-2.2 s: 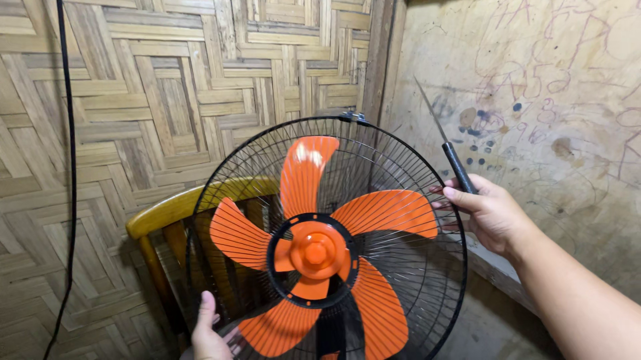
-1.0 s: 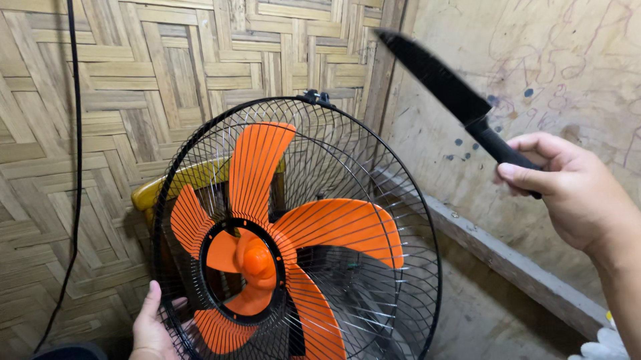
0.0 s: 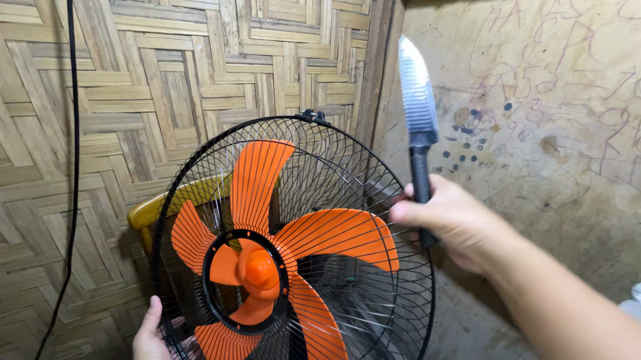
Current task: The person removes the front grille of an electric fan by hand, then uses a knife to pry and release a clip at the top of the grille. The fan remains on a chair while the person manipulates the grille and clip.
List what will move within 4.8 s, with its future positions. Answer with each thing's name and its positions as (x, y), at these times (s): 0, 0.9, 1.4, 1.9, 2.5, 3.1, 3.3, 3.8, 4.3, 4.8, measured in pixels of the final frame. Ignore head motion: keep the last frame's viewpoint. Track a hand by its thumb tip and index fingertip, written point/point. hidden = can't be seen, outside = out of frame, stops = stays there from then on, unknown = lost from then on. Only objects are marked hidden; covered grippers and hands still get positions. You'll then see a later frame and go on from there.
black kitchen knife: (420, 142) (421, 154) (423, 155) (429, 156) (427, 157) (425, 139) (439, 152) (482, 142) (462, 115) (439, 101)
left hand: (153, 300)/(178, 304) (153, 297)/(165, 317) (189, 275)/(169, 297) (246, 244)/(219, 246) (256, 220)/(283, 225) stops
right hand: (394, 210)/(406, 196) (378, 210)/(404, 201) (374, 209)/(392, 201) (376, 208)/(396, 206) (373, 211)/(388, 206) (444, 171)/(446, 164) (467, 183)/(463, 149) (517, 193)/(486, 136) (511, 94)/(503, 99) (481, 80)/(473, 89)

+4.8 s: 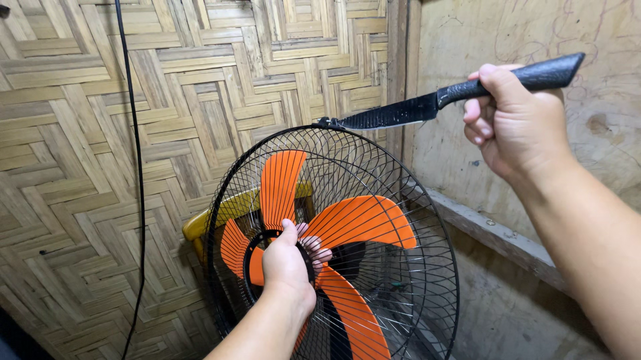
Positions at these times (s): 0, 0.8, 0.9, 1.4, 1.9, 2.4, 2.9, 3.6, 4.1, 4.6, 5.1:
black kitchen knife: (446, 97) (438, 101) (433, 103) (441, 96) (439, 89) (424, 91) (429, 85) (435, 91) (442, 94) (428, 146) (407, 152)
right hand: (486, 71)/(478, 81) (450, 103)/(443, 84) (445, 109)/(438, 88) (450, 92)/(449, 80) (447, 83)/(443, 71) (414, 92)/(408, 82) (422, 80)/(416, 78) (430, 77)/(429, 86) (439, 80)/(443, 91) (415, 140)/(414, 141) (386, 158)/(397, 149)

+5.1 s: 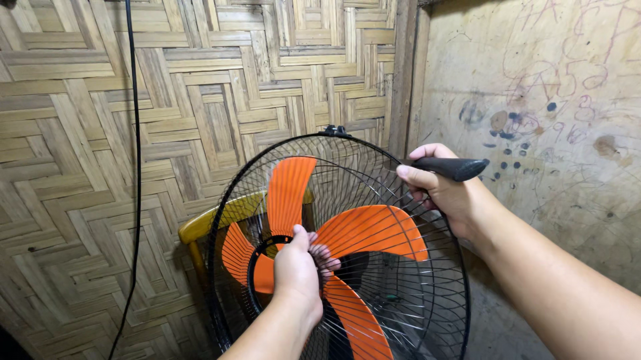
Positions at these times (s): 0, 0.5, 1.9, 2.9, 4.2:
black kitchen knife: (421, 165) (421, 164) (401, 116) (396, 131) (393, 157)
electric fan with orange blades and black wire grille: (333, 260) (328, 260) (332, 262) (339, 270) (349, 286)
left hand: (295, 225)/(319, 237) (287, 226)/(312, 245) (291, 225)/(314, 246) (289, 200)/(284, 204) (346, 155)/(319, 171)
right hand: (400, 169)/(410, 161) (407, 164)/(411, 160) (375, 124)/(381, 127) (370, 140)/(380, 132) (367, 170)/(380, 153)

